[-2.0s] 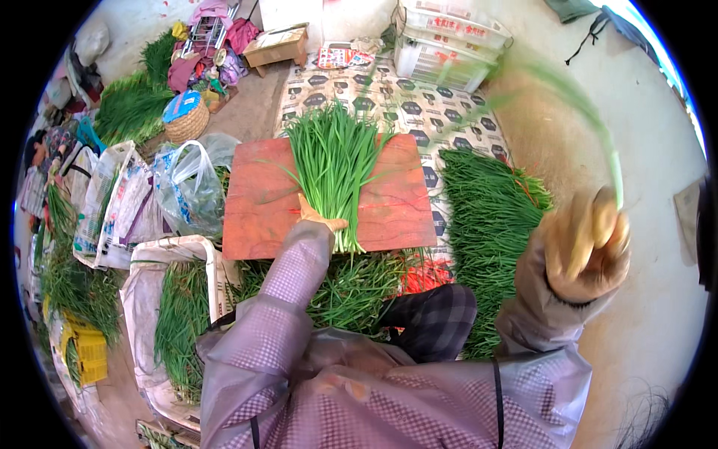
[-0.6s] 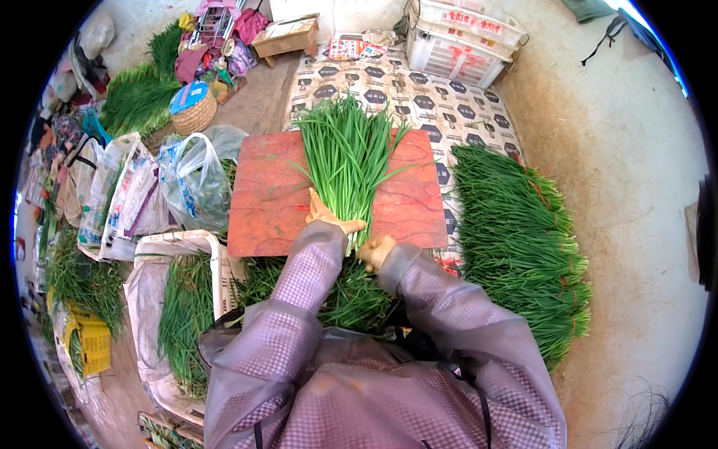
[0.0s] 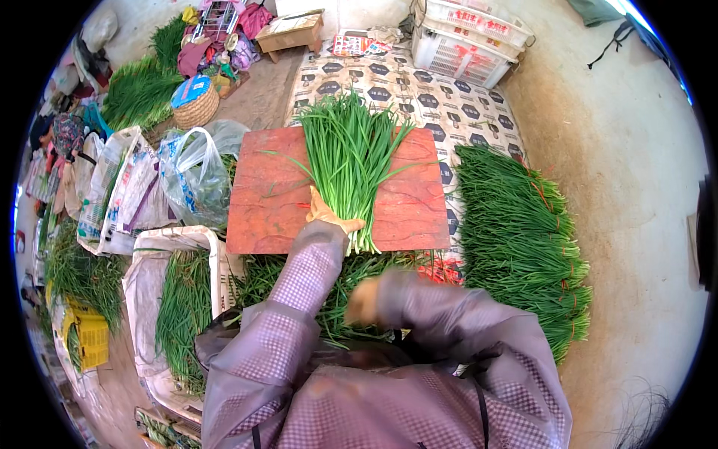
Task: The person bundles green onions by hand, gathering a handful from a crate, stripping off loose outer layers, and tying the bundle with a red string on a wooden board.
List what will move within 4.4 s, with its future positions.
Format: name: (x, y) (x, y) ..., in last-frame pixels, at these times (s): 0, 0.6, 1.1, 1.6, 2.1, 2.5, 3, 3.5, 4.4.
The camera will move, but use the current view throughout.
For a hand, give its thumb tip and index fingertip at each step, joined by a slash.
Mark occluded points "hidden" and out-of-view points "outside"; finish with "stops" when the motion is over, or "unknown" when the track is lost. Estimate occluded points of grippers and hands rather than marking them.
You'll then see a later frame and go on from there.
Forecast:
bundle of green onions: (346, 168) (353, 169) (358, 168) (361, 168) (357, 162) (358, 165) (360, 166) stops
red string: (304, 205) (304, 205) (304, 205) (391, 197) (314, 201) (322, 205) (324, 204) stops
left hand: (361, 224)/(306, 189) (366, 227)/(311, 189) (363, 227)/(320, 187) (362, 227)/(321, 190) (363, 228)/(326, 196) (315, 216)/(309, 209) (326, 207)/(326, 208) stops
right hand: (359, 319)/(361, 309) (389, 203)/(384, 209) (413, 204)/(412, 197) (415, 197)/(402, 187) (319, 199)/(320, 197) (328, 201)/(330, 199) (328, 198)/(327, 195) (335, 204)/(334, 203) (337, 204)/(336, 202)

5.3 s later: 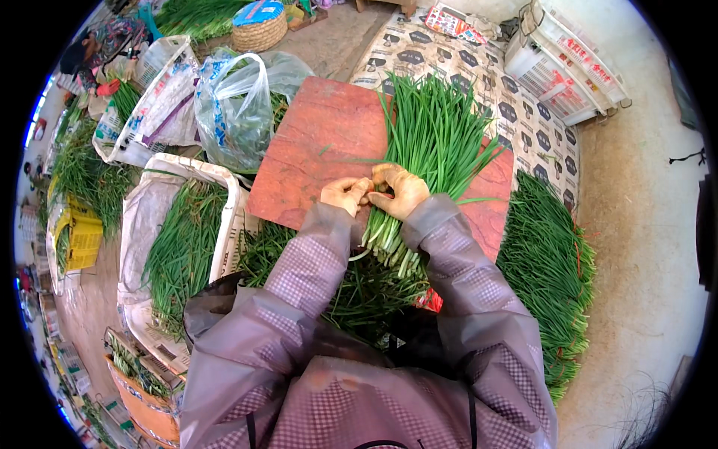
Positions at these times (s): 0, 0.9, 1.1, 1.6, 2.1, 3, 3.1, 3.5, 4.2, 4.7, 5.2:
bundle of green onions: (424, 168) (423, 162) (432, 148) (427, 172) (415, 175) (424, 174) (427, 175) (429, 174) (413, 214) (410, 218) (419, 218)
red string: (371, 189) (391, 164) (403, 174) (372, 184) (394, 182) (382, 178) (386, 178) (389, 182) (364, 211) (351, 231) (356, 223)
left hand: (366, 182)/(365, 184) (413, 226)/(383, 161) (377, 210)/(390, 155) (374, 210)/(376, 184) (314, 177)/(313, 168) (330, 185)/(339, 176) (328, 181)/(336, 165) (390, 217)/(358, 152) (354, 215)/(364, 173) (345, 229)/(355, 189) (345, 221)/(358, 185)
right hand: (377, 191)/(374, 182) (393, 176)/(387, 174) (402, 183)/(394, 178) (374, 181)/(369, 177) (398, 146)/(391, 146) (375, 153)/(366, 149) (378, 152)/(369, 150) (394, 147)/(388, 147) (376, 150)/(369, 154) (336, 309)/(330, 304) (393, 262)/(393, 250)

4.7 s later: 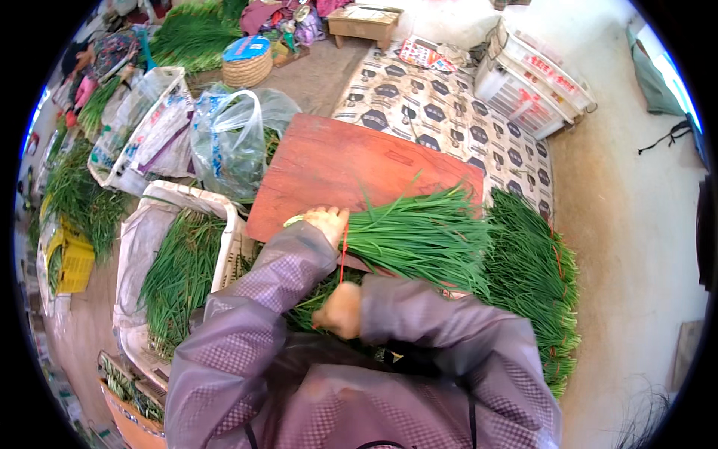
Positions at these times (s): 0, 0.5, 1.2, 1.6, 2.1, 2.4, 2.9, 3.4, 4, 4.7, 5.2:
red string: (343, 249) (347, 242) (347, 250) (343, 255) (347, 236) stops
left hand: (337, 248)/(344, 212) (337, 241)/(348, 208) (343, 257)/(360, 211) (331, 262)/(352, 218) (336, 266)/(367, 233) (346, 257)/(372, 231) (376, 261)/(399, 236) (374, 267)/(404, 243) (388, 264)/(402, 234) (386, 267)/(407, 244) (386, 269)/(407, 248)
right hand: (332, 320)/(326, 317) (383, 272)/(381, 263) (558, 177)/(555, 178) (464, 196)/(463, 188) (465, 196)/(464, 191) (463, 196)/(466, 197) (483, 174)/(481, 162) (438, 231)/(435, 226) (459, 212)/(456, 205) (449, 230)/(451, 227) (436, 240)/(434, 231)

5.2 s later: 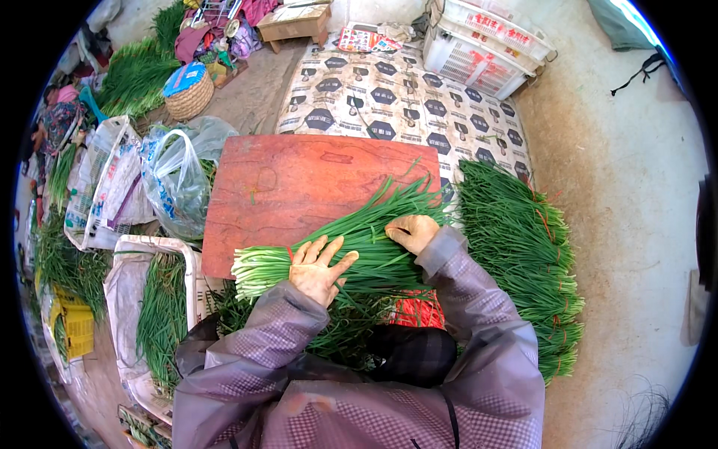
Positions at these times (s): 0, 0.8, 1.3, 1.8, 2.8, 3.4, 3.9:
red string: (291, 254) (291, 254) (292, 254) hidden hidden hidden (306, 266)
left hand: (340, 281)/(356, 255) (341, 282)/(356, 257) (342, 281)/(357, 255) (330, 286)/(348, 250) (305, 281)/(303, 233) (309, 278)/(302, 230) (311, 280)/(308, 245)
right hand: (391, 237)/(389, 227) (375, 230)/(371, 228) (364, 238)/(363, 232) (350, 243)/(348, 237) (355, 239)/(350, 232) (352, 240)/(345, 236) (434, 189)/(426, 179)

